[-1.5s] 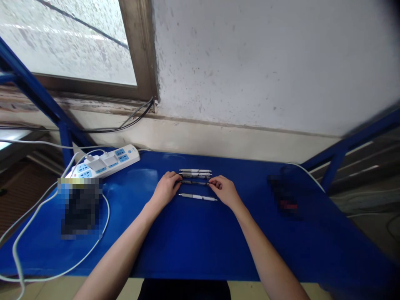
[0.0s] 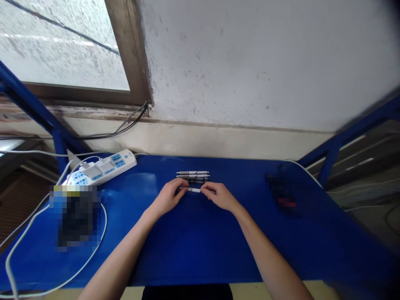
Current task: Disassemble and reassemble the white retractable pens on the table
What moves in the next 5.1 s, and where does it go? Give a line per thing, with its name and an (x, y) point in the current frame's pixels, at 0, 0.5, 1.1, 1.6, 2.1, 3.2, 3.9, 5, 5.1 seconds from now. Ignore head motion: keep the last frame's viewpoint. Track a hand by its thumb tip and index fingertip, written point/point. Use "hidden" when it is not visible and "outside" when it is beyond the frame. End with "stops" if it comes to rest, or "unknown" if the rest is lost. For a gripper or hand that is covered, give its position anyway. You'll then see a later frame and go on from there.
white retractable pen with grey grip: (194, 190) (195, 191) (195, 189) (194, 191) (185, 184) (181, 181) (181, 178) stops
white pen barrel: hidden hidden hidden hidden (209, 190) (213, 187) (209, 186) (210, 180) (211, 180)
left hand: (186, 188)/(190, 188) (189, 189)/(187, 196) (188, 189)/(189, 189) (187, 186)/(184, 194) (183, 183)/(183, 186) (182, 182)/(179, 182) (182, 179)/(180, 180) (181, 181)/(181, 175) (182, 181)/(182, 176)
right hand: (202, 189)/(202, 194) (202, 191)/(202, 193) (202, 191)/(202, 193) (202, 193)/(202, 192) (208, 191)/(207, 190) (212, 189)/(210, 187) (206, 187)/(205, 186) (210, 180)/(207, 173) (209, 181)/(207, 175)

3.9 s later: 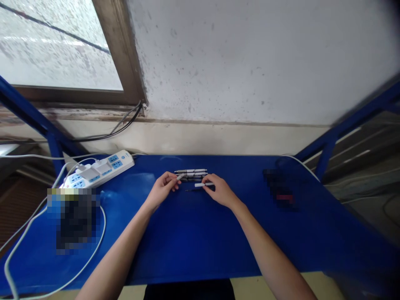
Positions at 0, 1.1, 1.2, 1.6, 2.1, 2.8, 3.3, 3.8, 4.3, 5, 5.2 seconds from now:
white retractable pen with grey grip: (179, 177) (176, 175) (176, 175) (176, 176) (175, 178) (179, 177) (177, 180) (180, 179) stops
white pen barrel: (204, 184) (205, 178) (205, 178) (204, 179) (203, 182) (215, 177) stops
thin black pen refill: (193, 190) (193, 190) (193, 190) (193, 190) (193, 190) (193, 190) (194, 191) (193, 183) (194, 182) stops
left hand: (179, 178)/(178, 179) (179, 180)/(179, 174) (179, 180)/(179, 175) (178, 178)/(180, 173) (179, 179)/(176, 178) (180, 177)/(182, 186) (181, 181)/(181, 180) (179, 178)/(180, 186) (182, 182)/(184, 182) (184, 183)/(185, 187) (183, 182)/(185, 181)
right hand: (204, 185)/(203, 184) (208, 178)/(205, 171) (207, 179)/(204, 173) (208, 177)/(203, 175) (205, 182)/(206, 180) (219, 179)/(217, 176) (203, 189)/(199, 186) (204, 186)/(202, 188) (204, 185)/(202, 187) (202, 180)/(196, 183) (203, 179)/(199, 176)

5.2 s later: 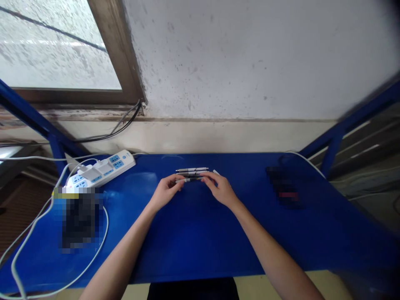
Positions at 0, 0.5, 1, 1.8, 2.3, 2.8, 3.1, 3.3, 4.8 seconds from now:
white retractable pen with grey grip: (184, 180) (178, 176) (182, 175) (192, 181) (192, 181) (194, 179) (194, 179) (194, 178) (197, 176)
white pen barrel: (216, 172) (219, 172) (205, 173) hidden hidden hidden hidden hidden hidden
left hand: (185, 181)/(186, 180) (180, 176)/(181, 175) (178, 174)/(179, 180) (182, 177)/(183, 188) (187, 184)/(187, 180) (184, 180)/(184, 178) (184, 180)/(183, 180) (182, 177)/(184, 184) (181, 179)/(182, 176)
right hand: (205, 178)/(200, 175) (222, 175)/(222, 176) (215, 171)/(210, 173) (206, 179)/(201, 177) (206, 178)/(201, 178) (207, 177)/(203, 176) (208, 176)/(204, 175) (208, 176)/(204, 175) (220, 169)/(205, 172)

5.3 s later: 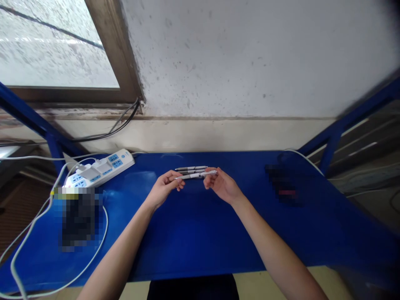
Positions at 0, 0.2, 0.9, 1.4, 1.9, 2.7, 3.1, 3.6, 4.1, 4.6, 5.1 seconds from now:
white retractable pen with grey grip: (196, 175) (196, 177) (196, 193) stops
translucent retractable pen with dark grip: (192, 177) (192, 177) (192, 177) (191, 177) (193, 177) (194, 177) (194, 177) (193, 177) (193, 180) (192, 179) (182, 176)
left hand: (182, 179)/(182, 177) (183, 180)/(183, 179) (190, 194)/(189, 195) (190, 196)/(192, 194) (190, 191)/(191, 190) (180, 180)/(182, 177) (182, 179)/(183, 184) (182, 179)/(183, 183) (184, 181)/(184, 180) (185, 182)/(184, 179) (178, 176)/(178, 178)
right hand: (217, 167)/(204, 172) (218, 170)/(208, 174) (208, 174)/(204, 176) (207, 179)/(205, 177) (204, 180)/(204, 178) (206, 174)/(205, 178) (207, 175)/(207, 175) (207, 175)/(206, 174) (205, 177)/(205, 177) (206, 176)/(206, 176) (211, 172)/(211, 174)

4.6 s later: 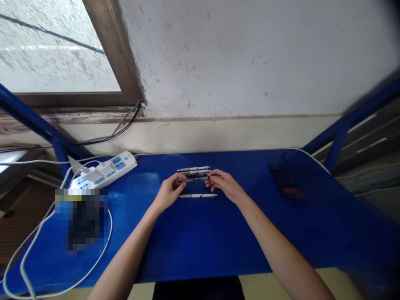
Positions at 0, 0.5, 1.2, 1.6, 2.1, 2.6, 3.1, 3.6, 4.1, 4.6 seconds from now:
translucent retractable pen with dark grip: (195, 180) (184, 177) (181, 177) (174, 175) (174, 173) (174, 170) (174, 169) (172, 172) (174, 171) (176, 172)
clear pen barrel: hidden (206, 175) (210, 174) (212, 173) (211, 167) (214, 167) (212, 169) (212, 170) (214, 170) (215, 168)
left hand: (188, 183)/(187, 180) (180, 177)/(181, 178) (179, 177)/(180, 177) (174, 172)/(174, 174) (174, 173)/(177, 171) (175, 173)/(174, 168) (175, 174)/(175, 170) (177, 173)/(175, 172) (179, 174)/(176, 173) (180, 175)/(177, 172)
right hand: (209, 177)/(209, 176) (214, 173)/(213, 174) (218, 170)/(218, 171) (219, 170)/(219, 171) (218, 171)/(213, 167) (218, 168)/(214, 168) (216, 173)/(215, 170) (216, 172)/(213, 169) stops

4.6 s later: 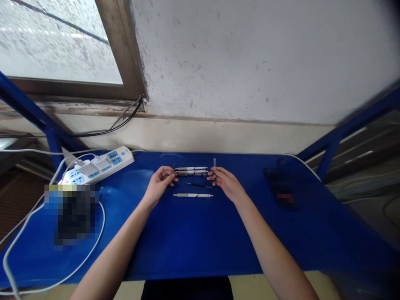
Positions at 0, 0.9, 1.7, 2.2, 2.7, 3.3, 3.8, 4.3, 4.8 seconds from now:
translucent retractable pen with dark grip: (173, 171) (174, 170) (175, 174) (177, 177) (177, 178) (183, 183) (181, 182) (181, 181) (183, 177)
thin black pen refill: (198, 185) (198, 185) (196, 185) (195, 177) (193, 179) (193, 183) (195, 182) (195, 180) (197, 175)
left hand: (177, 174)/(174, 171) (174, 171)/(178, 171) (178, 175)/(179, 175) (179, 178)/(179, 175) (180, 179)/(181, 177) (186, 184)/(188, 184) (184, 182)/(186, 183) (182, 181)/(184, 182) (179, 175)/(179, 186)
right hand: (214, 170)/(213, 170) (218, 175)/(215, 174) (204, 185)/(203, 184) (207, 180)/(205, 183) (206, 181)/(204, 184) (201, 182)/(200, 181) unknown

